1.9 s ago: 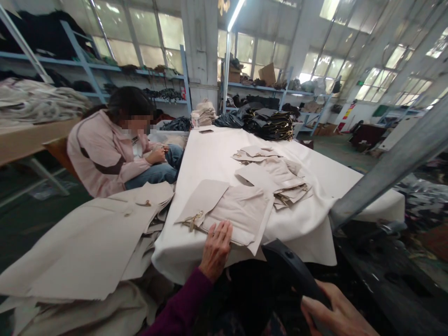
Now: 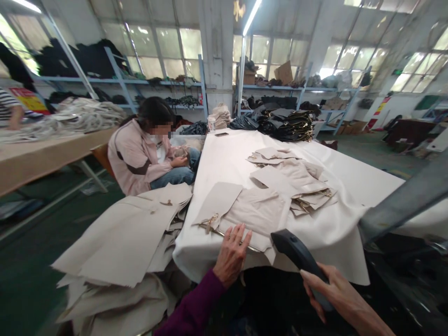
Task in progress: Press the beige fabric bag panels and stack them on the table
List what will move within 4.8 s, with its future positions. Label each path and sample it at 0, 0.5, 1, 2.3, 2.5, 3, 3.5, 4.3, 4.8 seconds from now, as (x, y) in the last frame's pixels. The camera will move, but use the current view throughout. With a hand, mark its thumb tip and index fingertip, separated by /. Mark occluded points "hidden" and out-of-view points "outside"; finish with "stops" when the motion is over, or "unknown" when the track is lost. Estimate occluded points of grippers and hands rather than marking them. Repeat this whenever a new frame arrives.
black handheld tool with hose: (302, 259) (291, 249) (234, 229) (237, 230) (245, 229) (265, 252) (264, 258) (248, 254) (272, 245)
left hand: (242, 248)/(252, 233) (216, 222)/(217, 220) (207, 217)/(212, 218) (210, 217)/(212, 222) (211, 218)/(214, 223) (229, 214)/(221, 217) (228, 217)/(223, 229) (222, 217)/(216, 229) (227, 217)/(222, 228)
right hand: (296, 270)/(308, 290) (283, 264)/(294, 282) (231, 236)/(237, 248) (228, 230)/(233, 240) (237, 228)/(242, 240) (256, 254)/(266, 271) (258, 269)/(267, 284) (243, 264)/(251, 279) (266, 249)/(267, 264)

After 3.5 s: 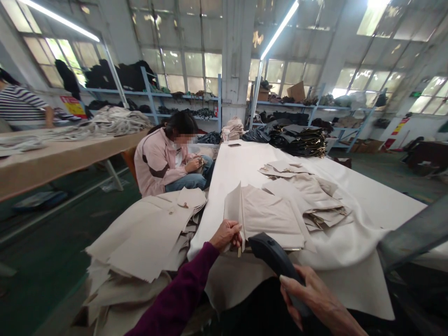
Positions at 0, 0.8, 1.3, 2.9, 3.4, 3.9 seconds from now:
black handheld tool with hose: (281, 266) (266, 260) (290, 254) hidden (291, 243) (290, 235)
beige fabric bag panel: (265, 217) (262, 214) (261, 217) (268, 208) (271, 203) (270, 204)
left hand: (244, 224)/(238, 235) (239, 223)/(233, 234) (243, 223)/(238, 234) (252, 217)/(252, 220) (254, 227)/(255, 229) (251, 230)/(251, 233)
right hand: (277, 275)/(284, 293) (263, 268)/(269, 285) (284, 257)/(285, 272) unknown

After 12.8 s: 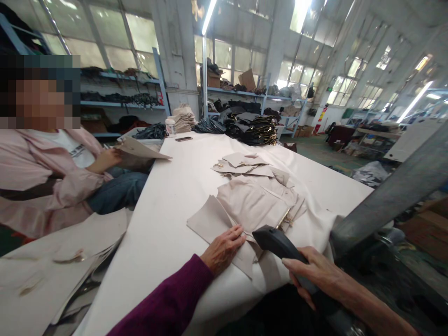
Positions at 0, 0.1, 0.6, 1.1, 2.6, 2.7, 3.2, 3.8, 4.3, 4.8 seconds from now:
black handheld tool with hose: (287, 252) (280, 253) (275, 261) (305, 245) (299, 216) (298, 211) (335, 244) (330, 260) (296, 244) (288, 241)
beige fabric bag panel: (238, 218) (237, 219) (234, 217) (234, 218) (231, 218) (231, 218) (236, 219) (211, 255) (217, 245) (217, 247)
left hand: (239, 244)/(248, 240) (238, 244)/(248, 239) (234, 239)/(245, 240) (233, 241)/(246, 241) (236, 243)/(248, 236) (241, 247)/(247, 233) (246, 256)/(251, 250) (233, 253)/(229, 259) (255, 219)/(253, 212) (250, 217)/(249, 210)
right hand: (280, 259)/(293, 280) (275, 261)/(287, 279) (269, 270)/(282, 285) (299, 254)/(313, 282) (285, 206)/(292, 217) (287, 203)/(293, 213) (325, 242)/(333, 264) (325, 268)/(338, 299) (290, 252)/(300, 278) (284, 251)/(293, 277)

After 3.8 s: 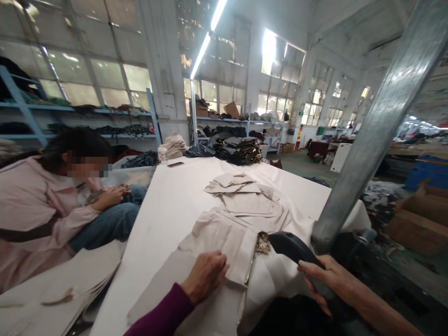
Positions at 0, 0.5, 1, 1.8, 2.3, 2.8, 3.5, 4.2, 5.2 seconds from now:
black handheld tool with hose: (301, 254) (277, 247) (271, 246) (257, 246) (266, 239) (284, 243) (283, 290) (235, 275) (246, 264)
beige fabric bag panel: (206, 271) (213, 263) (213, 265) (214, 260) (215, 261) (204, 264) (186, 269) (179, 274) (180, 265)
left hand: (227, 265)/(224, 272) (245, 232)/(243, 226) (241, 232)/(240, 225) (238, 226)/(243, 228) (238, 226)/(241, 228) unknown
right hand: (297, 261)/(310, 285) (272, 254)/(284, 276) (268, 254)/(278, 277) (254, 254)/(262, 271) (261, 248)/(270, 268) (279, 253)/(290, 276) (282, 319)/outside (231, 291)/(242, 311) (242, 274)/(253, 295)

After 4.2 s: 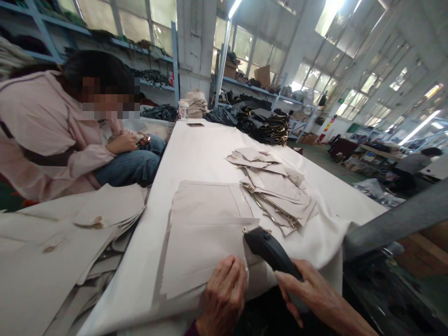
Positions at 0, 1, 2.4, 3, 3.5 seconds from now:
black handheld tool with hose: (276, 256) (294, 249) (339, 275) (287, 277) (308, 257)
beige fabric bag panel: (209, 235) (212, 228) (204, 210) (206, 231) (207, 233)
left hand: (240, 277)/(249, 265) (227, 232)/(230, 235) (238, 236)/(242, 236) (244, 267)/(246, 266) (243, 269)/(244, 274)
right hand: (273, 271)/(283, 293) (289, 258)/(298, 283) (336, 288)/(344, 319) (283, 289)/(294, 309) (298, 265)/(309, 293)

